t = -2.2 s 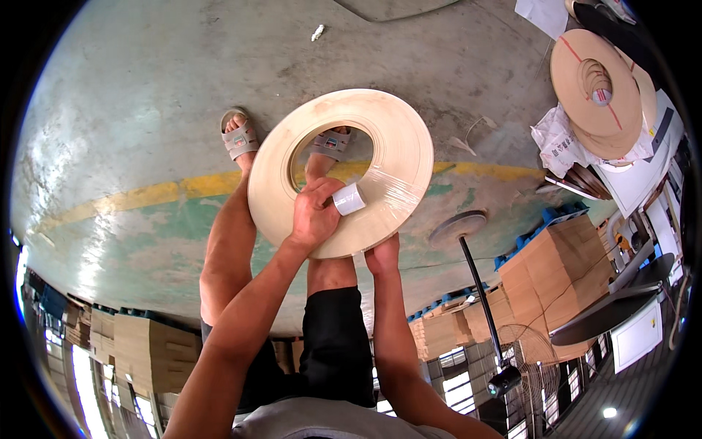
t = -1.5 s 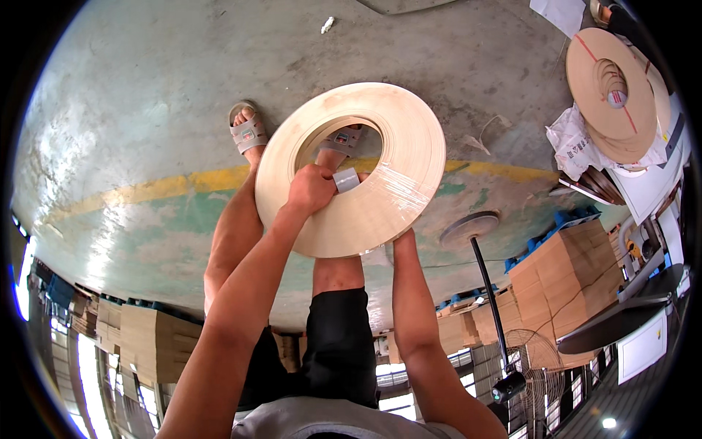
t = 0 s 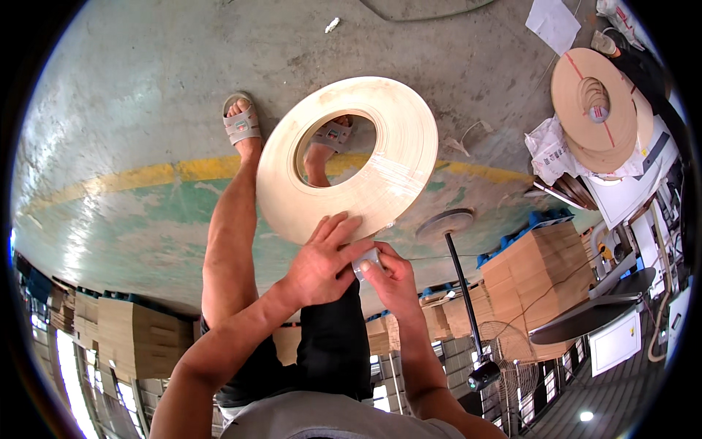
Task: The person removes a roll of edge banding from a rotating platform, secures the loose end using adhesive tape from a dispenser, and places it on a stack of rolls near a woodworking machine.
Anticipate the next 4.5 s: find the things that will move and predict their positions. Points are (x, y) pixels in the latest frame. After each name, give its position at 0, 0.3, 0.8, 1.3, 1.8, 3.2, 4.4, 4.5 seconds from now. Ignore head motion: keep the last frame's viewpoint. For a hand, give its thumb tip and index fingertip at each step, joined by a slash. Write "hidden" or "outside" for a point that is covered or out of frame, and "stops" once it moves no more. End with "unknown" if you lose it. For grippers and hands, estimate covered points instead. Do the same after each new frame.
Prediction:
pale wood edge banding roll: (347, 159) (348, 158) (351, 159) (353, 157) (349, 156) (345, 159) (360, 154) (360, 153)
small roll of clear wrapping tape: (365, 262) (365, 258) (372, 262) (372, 239) (332, 175) (369, 248) (380, 240) (374, 234)
left hand: (351, 263)/(367, 238) (356, 264)/(371, 234) (364, 262)/(386, 236) (373, 246)/(384, 224) (329, 178)/(331, 167) (347, 249)/(355, 225) (371, 249)/(385, 224) (375, 240)/(381, 214)
right hand: (361, 267)/(358, 263) (368, 248)/(366, 249) (377, 252)/(379, 259) (376, 255)/(377, 245) (382, 199)/(381, 188) (360, 252)/(360, 239) (366, 240)/(384, 237) (366, 235)/(384, 227)

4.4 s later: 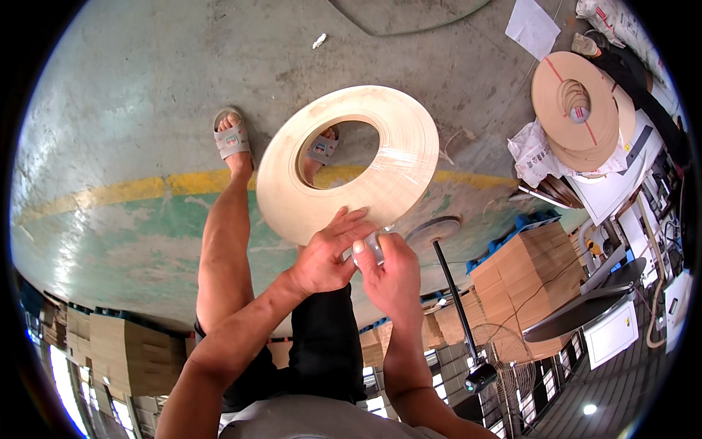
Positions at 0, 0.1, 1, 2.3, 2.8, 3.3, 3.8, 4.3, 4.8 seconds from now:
small roll of clear wrapping tape: (370, 246) (363, 240) (335, 174) (359, 264) (364, 253) (357, 204) (343, 176) stops
left hand: (361, 255)/(374, 230) (365, 246)/(369, 221) (321, 179)/(325, 170) (338, 250)/(356, 235) (347, 253)/(371, 235) (350, 202)/(354, 191) (330, 173)/(334, 168) (323, 176)/(328, 168) (325, 175)/(330, 173)
right hand: (356, 246)/(373, 243) (356, 241)/(373, 233) (375, 191)/(367, 176) (364, 263)/(363, 268) (380, 243)/(373, 256) (398, 221)/(384, 210) (377, 218)/(366, 203) (362, 195)/(358, 178) (350, 203)/(352, 187)

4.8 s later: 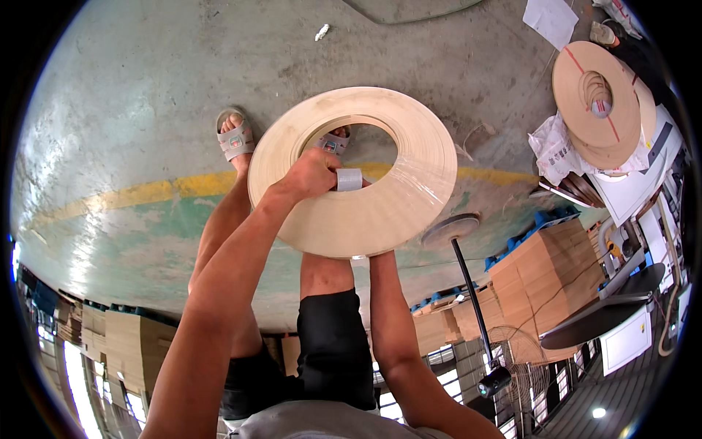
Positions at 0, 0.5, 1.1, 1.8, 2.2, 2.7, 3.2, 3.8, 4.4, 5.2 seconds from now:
pale wood edge banding roll: (352, 169) (362, 167) (360, 165) (373, 156) (369, 157) (371, 165) (357, 172) (344, 175) (337, 172) (336, 168)
small roll of clear wrapping tape: (349, 179) hidden hidden hidden (387, 251) (395, 268) (385, 245) (378, 243) (359, 223) (371, 237)
left hand: (334, 176)/(339, 174) (351, 208)/(354, 183) (382, 207)/(373, 180) (375, 161)/(374, 171) (374, 164)/(372, 170) (384, 185)/(378, 177) (372, 219)/(376, 198) (358, 252)/(366, 220) (362, 249)/(349, 196) (353, 199)/(340, 184)
right hand: (361, 207)/(364, 188) (371, 198)/(371, 181) (359, 217)/(374, 196) (370, 229)/(373, 210) (386, 258)/(386, 254) (399, 256)/(390, 266) (395, 237)/(386, 247) (383, 251)/(381, 244) (365, 226)/(365, 223) (390, 218)/(384, 208)

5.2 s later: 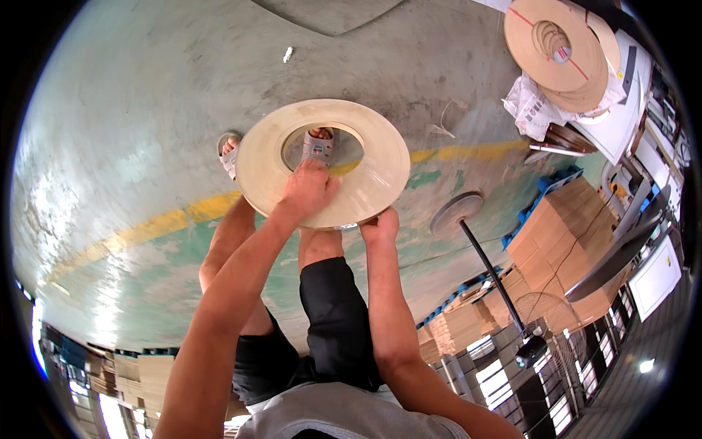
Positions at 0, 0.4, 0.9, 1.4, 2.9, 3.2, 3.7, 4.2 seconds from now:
pale wood edge banding roll: (322, 161) (333, 151) (428, 113) (575, 74) (611, 122) (615, 115) (617, 76) (629, 95)
small roll of clear wrapping tape: (370, 221) (362, 193) (423, 229) (474, 206) (512, 215) (525, 212) (583, 184) (599, 188)
left hand: (341, 184)/(329, 175) (345, 167)/(332, 169) (429, 96)/(418, 125) (574, 65)/(572, 82) (612, 108)/(613, 124) (616, 102)/(617, 119) (619, 59)/(619, 75) (632, 87)/(628, 101)
right hand: (383, 200)/(376, 193) (374, 183)/(369, 180) (429, 221)/(421, 218) (480, 200)/(473, 200) (520, 211)/(511, 209) (531, 210)/(525, 206) (585, 186)/(583, 179) (600, 182)/(598, 176)

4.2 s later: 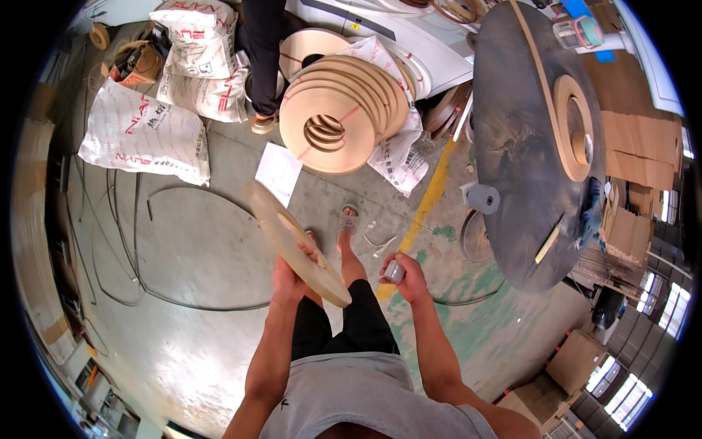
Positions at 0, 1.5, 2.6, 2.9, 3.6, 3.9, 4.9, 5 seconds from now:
pale wood edge banding roll: (297, 243) (273, 258) (248, 281) (259, 288) (295, 289) (301, 281) (244, 208) (242, 184)
small roll of clear wrapping tape: (395, 271) (389, 240) (559, 190) (553, 142) (539, 181) (547, 187) (537, 96) (546, 75)
left hand: (288, 243)/(303, 244) (258, 255)/(278, 269) (253, 304)/(249, 299) (270, 319)/(263, 314) (289, 303)/(291, 306) (291, 289)/(296, 297) (235, 204)/(247, 210) (234, 183)/(239, 188)
right hand: (398, 257)/(390, 259) (388, 225)/(381, 225) (565, 186)/(566, 177) (559, 138)/(559, 131) (544, 177)/(550, 163) (551, 185)/(556, 170) (542, 98)/(546, 86) (548, 76)/(555, 65)

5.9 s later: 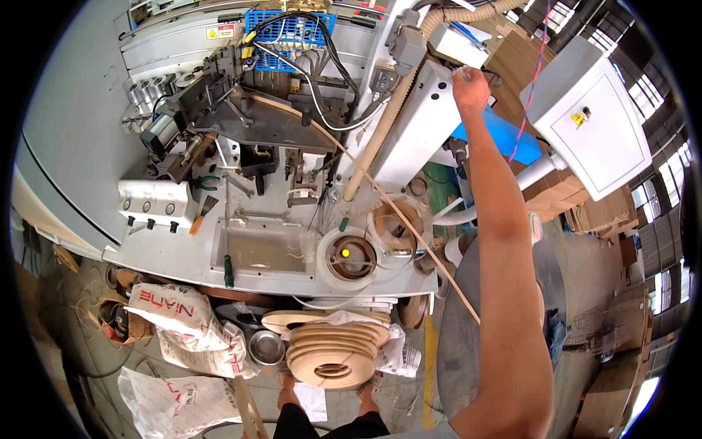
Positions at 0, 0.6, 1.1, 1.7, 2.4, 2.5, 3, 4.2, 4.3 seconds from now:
pale wood edge banding roll: (249, 409) (258, 427) (259, 398) (265, 396) (271, 402) (272, 402) (277, 403) (271, 388) (270, 387)
left hand: (257, 409)/(258, 411) (267, 434)/(265, 436) (251, 409)/(261, 416) (255, 406)/(259, 412) (263, 412)/(266, 418) (265, 412)/(268, 418) (264, 412)/(268, 421) (256, 395)/(264, 405) (255, 394)/(262, 404)
right hand: (455, 74)/(467, 70) (470, 72)/(487, 71) (337, 299)/(336, 299) (324, 331)/(323, 323) (326, 335)/(326, 324) (328, 336)/(329, 325) (355, 321)/(361, 319) (354, 345)/(355, 350) (352, 347)/(353, 352)

